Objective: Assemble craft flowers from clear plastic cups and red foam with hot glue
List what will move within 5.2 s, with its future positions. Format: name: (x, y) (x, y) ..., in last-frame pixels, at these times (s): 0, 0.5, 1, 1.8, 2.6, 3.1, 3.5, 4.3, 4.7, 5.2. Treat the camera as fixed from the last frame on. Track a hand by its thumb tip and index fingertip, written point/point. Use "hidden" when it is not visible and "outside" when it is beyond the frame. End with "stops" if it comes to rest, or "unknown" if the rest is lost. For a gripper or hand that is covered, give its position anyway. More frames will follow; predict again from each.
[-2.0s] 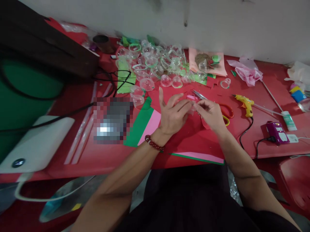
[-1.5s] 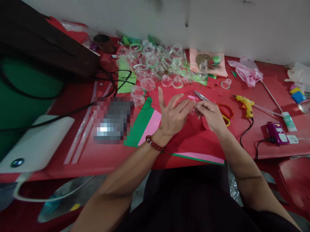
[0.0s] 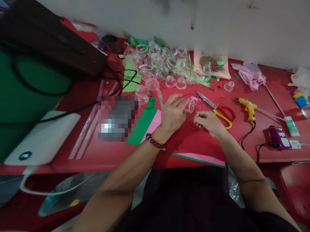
left hand: (188, 108)/(193, 104) (194, 111)/(195, 102) (193, 110)/(194, 99) (191, 110)/(194, 96) (190, 110)/(195, 97) (191, 110)/(194, 98) (193, 110)/(192, 97) (190, 109)/(190, 97) (191, 109)/(192, 98) (196, 110)/(191, 96)
right hand: (194, 118)/(196, 121) (208, 103)/(206, 103) (191, 112)/(191, 112) (196, 113)/(189, 114) (195, 114)/(190, 115) (195, 114)/(189, 115) (196, 109)/(191, 110) (197, 106)/(194, 107) (196, 110)/(191, 111) (205, 102)/(201, 104)

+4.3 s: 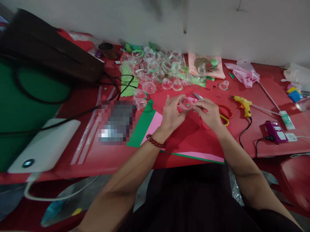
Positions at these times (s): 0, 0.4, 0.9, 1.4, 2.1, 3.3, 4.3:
clear plastic cup assembly: (186, 104) (186, 104) (187, 104) (187, 105) (189, 107) (186, 106) (189, 111)
left hand: (187, 109)/(186, 97) (188, 109)/(188, 98) (193, 109)/(187, 96) (193, 110)/(188, 96) (186, 112)/(191, 98) (190, 113)/(189, 96) (192, 119)/(195, 100)
right hand: (193, 106)/(191, 107) (193, 109)/(188, 111) (201, 102)/(197, 104) (199, 102)/(197, 104) (196, 108)/(194, 111) (193, 107)/(189, 106) (200, 100)/(201, 106)

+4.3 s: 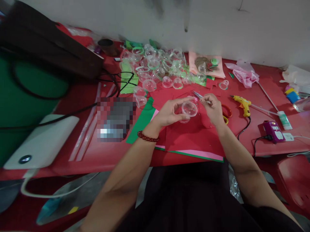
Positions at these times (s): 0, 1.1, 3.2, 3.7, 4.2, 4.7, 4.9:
yellow hot glue gun: (244, 104) (244, 104) (244, 102) (242, 100) (244, 100) (252, 97) (251, 99)
left hand: (192, 118)/(195, 99) (190, 114)/(194, 103) (191, 119)/(192, 106) (186, 121)/(190, 101) (182, 119)/(187, 100) (189, 121)/(193, 104) (190, 119)/(194, 106)
right hand: (200, 99)/(201, 104) (195, 111)/(194, 114) (239, 106)/(243, 108) (239, 102)/(243, 104) (244, 100)/(242, 104) (242, 101)/(247, 102) (240, 103)/(241, 105)

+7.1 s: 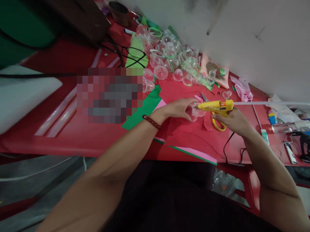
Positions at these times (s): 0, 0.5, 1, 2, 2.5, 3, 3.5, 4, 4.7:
yellow hot glue gun: (218, 106) (218, 106) (218, 106) (222, 103) (222, 103) (223, 104) (225, 106) (227, 109) (228, 112)
right hand: (209, 115)/(211, 115) (208, 113)/(212, 114) (208, 113)/(212, 113) (212, 110)/(215, 112) (212, 109)/(214, 111) (213, 110)/(216, 112) (215, 112)/(219, 114) (217, 115)/(220, 116) (218, 117)/(220, 117)

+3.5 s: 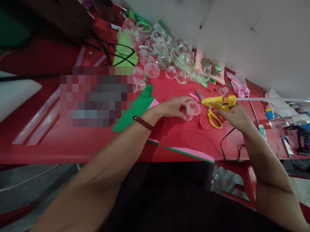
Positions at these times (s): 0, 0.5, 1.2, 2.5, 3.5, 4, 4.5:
yellow hot glue gun: (221, 102) (223, 106) (224, 109) (222, 117) (214, 112) (214, 111) (215, 114)
right hand: (211, 109)/(216, 111) (213, 113)/(216, 113) (214, 115)/(216, 115) (213, 123)/(214, 122) (205, 118)/(207, 118) (205, 117)/(206, 116) (206, 120)/(207, 118)

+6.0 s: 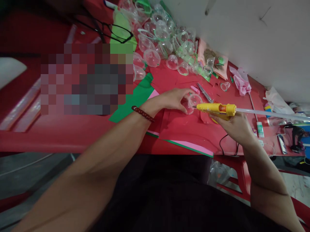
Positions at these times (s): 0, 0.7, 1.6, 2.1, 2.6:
right hand: (211, 114)/(211, 112) (214, 117)/(213, 114) (210, 116)/(214, 118) (210, 116)/(212, 116) (215, 116)/(216, 116)

